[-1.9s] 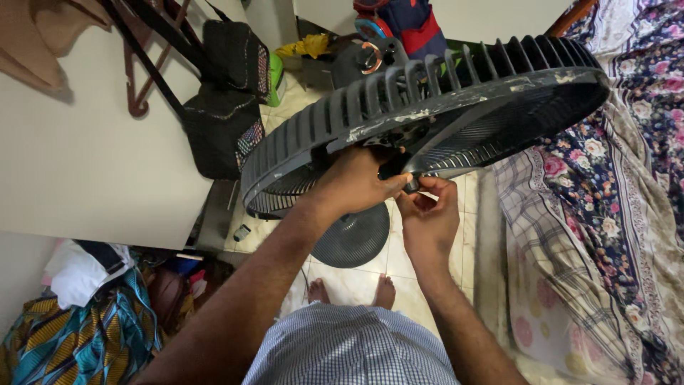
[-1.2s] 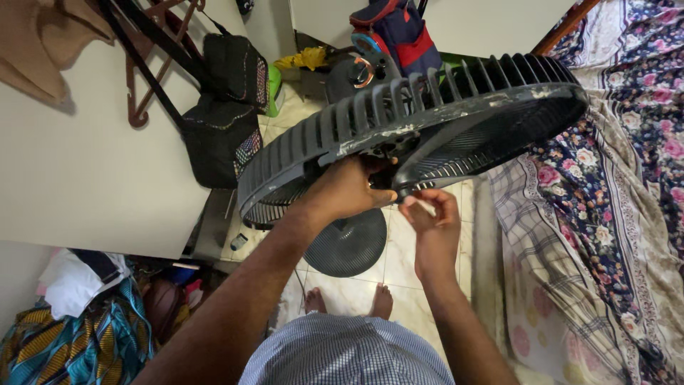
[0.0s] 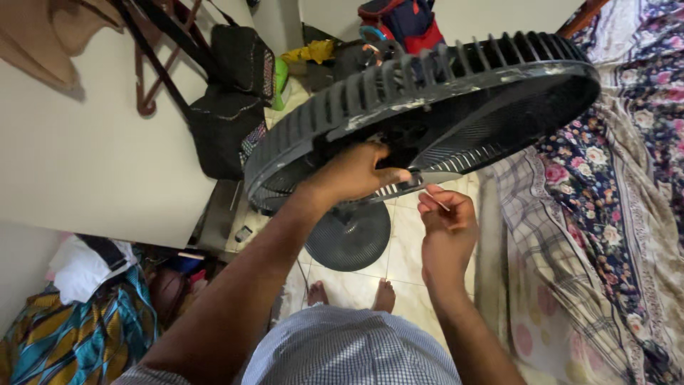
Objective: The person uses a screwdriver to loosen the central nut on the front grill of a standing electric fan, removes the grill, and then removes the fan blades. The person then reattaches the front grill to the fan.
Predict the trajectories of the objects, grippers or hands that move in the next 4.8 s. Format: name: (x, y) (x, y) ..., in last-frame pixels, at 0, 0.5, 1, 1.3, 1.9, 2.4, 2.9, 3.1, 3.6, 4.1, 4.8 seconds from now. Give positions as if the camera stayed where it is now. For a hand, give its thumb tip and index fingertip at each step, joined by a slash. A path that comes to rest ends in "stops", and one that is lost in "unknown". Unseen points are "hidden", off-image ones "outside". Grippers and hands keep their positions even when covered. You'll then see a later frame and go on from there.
small black blade nut: (414, 180) (412, 176) (411, 182) (410, 181) (407, 183) (401, 189) (404, 182) (400, 186) (410, 181) (393, 191) (406, 197)
left hand: (406, 177)/(384, 162) (410, 176)/(391, 163) (408, 179)/(391, 168) (406, 181)/(388, 173) (400, 182)/(383, 171) (400, 181)/(392, 169) (400, 178)/(390, 165) (399, 175)/(389, 147) (409, 175)/(382, 166) (397, 177)/(387, 154) (414, 180)/(397, 148)
right hand: (426, 205)/(434, 192) (426, 207)/(435, 183) (431, 193)/(419, 195) (406, 187)/(403, 186) (404, 183)/(392, 194) (410, 181)/(389, 197) (395, 187)/(401, 204) (409, 176)/(386, 193) (400, 178)/(394, 196) (402, 181)/(383, 197) (391, 206)/(398, 218)

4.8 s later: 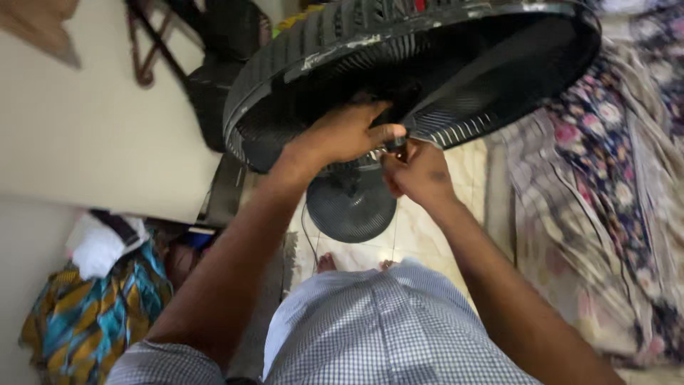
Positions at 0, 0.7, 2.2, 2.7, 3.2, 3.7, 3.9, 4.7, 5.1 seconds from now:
small black blade nut: (398, 144) (377, 159) stops
purple-handled screwdriver: hidden hidden outside (322, 380) (300, 314) hidden hidden hidden hidden
left hand: (406, 127)/(390, 96) (359, 199)/(345, 186) outside (343, 379)/outside (354, 370)/outside (356, 380)/outside (358, 382)/outside outside outside
right hand: (384, 157)/(391, 170) (397, 217)/(391, 218) (353, 370)/(350, 365) (340, 371)/(328, 362) (312, 313)/(311, 305) (316, 322)/(319, 321) (334, 336)/(329, 328) (312, 382)/(326, 376) (321, 370)/(263, 314)

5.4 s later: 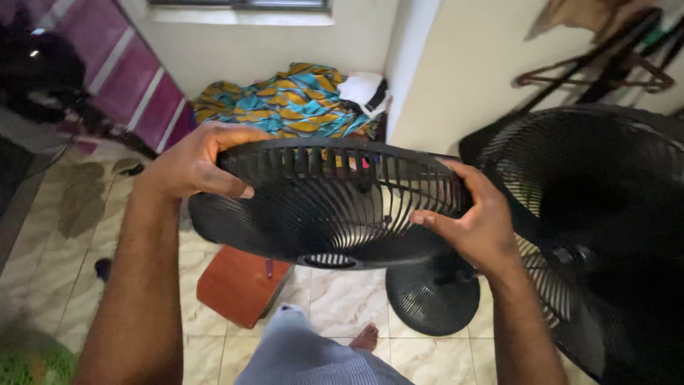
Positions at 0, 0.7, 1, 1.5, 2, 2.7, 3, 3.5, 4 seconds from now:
round black front fan grill: (331, 203) (424, 226) (465, 269) (541, 319) (556, 350) (671, 296) outside outside (683, 242)
left hand: (248, 199)/(276, 155) (325, 134)/(345, 122) (370, 137)/(395, 135) (435, 133)/(454, 154) (525, 188)/(499, 198) (677, 204)/(661, 162) (613, 177)/(681, 108) (636, 187)/outside (483, 113)/(474, 110)
right hand: (413, 222)/(442, 170) (474, 238)/(548, 199) (577, 382)/(656, 381) outside outside (662, 380)/outside outside outside outside

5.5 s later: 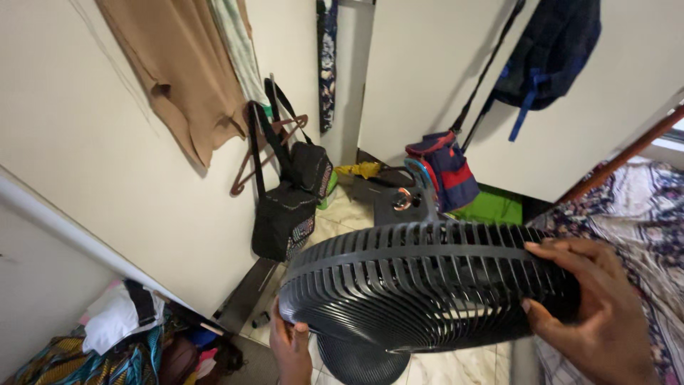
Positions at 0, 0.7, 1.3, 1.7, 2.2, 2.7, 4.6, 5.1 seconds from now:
round black front fan grill: (425, 299) (423, 302) (498, 309) (506, 297) (500, 293) (500, 297) (439, 296) (438, 298)
left hand: (301, 320)/(281, 296) (311, 324)/(286, 297) (453, 343)/(417, 228) (463, 306)/(458, 211) (450, 311)/(440, 216) (440, 318)/(427, 219) (353, 340)/(306, 299) (285, 316)/(303, 294)
right hand: (525, 308)/(534, 254) (540, 314)/(547, 258) (547, 312)/(572, 278) (574, 318)/(613, 287) (585, 327)/(610, 283) (603, 324)/(607, 282) unknown

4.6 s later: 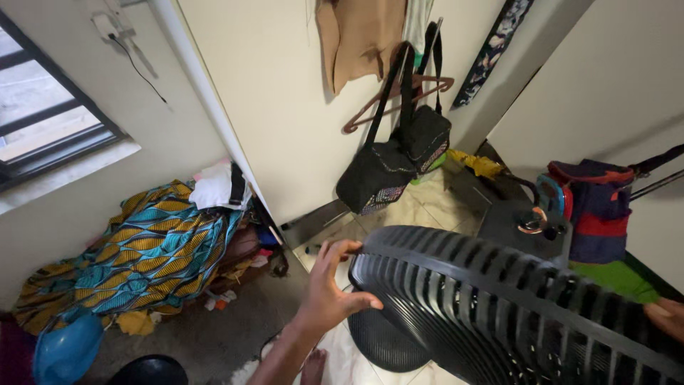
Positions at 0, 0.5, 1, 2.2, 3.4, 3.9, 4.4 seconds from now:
round black front fan grill: (497, 326) (491, 326) (471, 327) (466, 341) (492, 340) (490, 326) (529, 320)
left hand: (383, 307)/(357, 245) (331, 248)/(355, 239) (373, 259)/(393, 253) (374, 257)/(393, 251) (354, 261)/(358, 227) (354, 250)/(361, 209) (494, 346)/(528, 214)

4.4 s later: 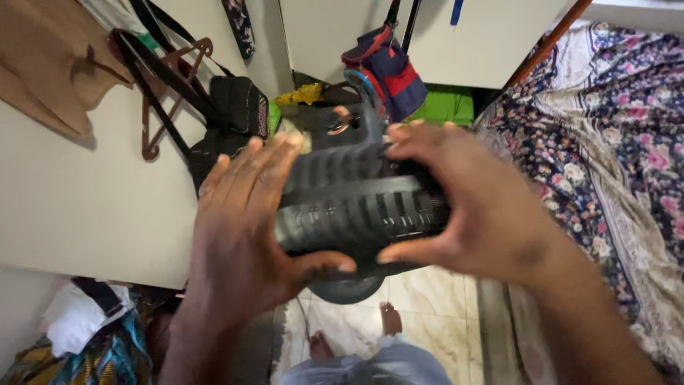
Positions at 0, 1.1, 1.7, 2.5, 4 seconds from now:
round black front fan grill: (353, 230) (369, 255) (412, 230) (335, 260) (341, 253)
right hand: (387, 258)/(395, 149) (498, 237)/(497, 185) (502, 245)/(479, 137) (484, 244)/(461, 136) (495, 257)/(467, 144)

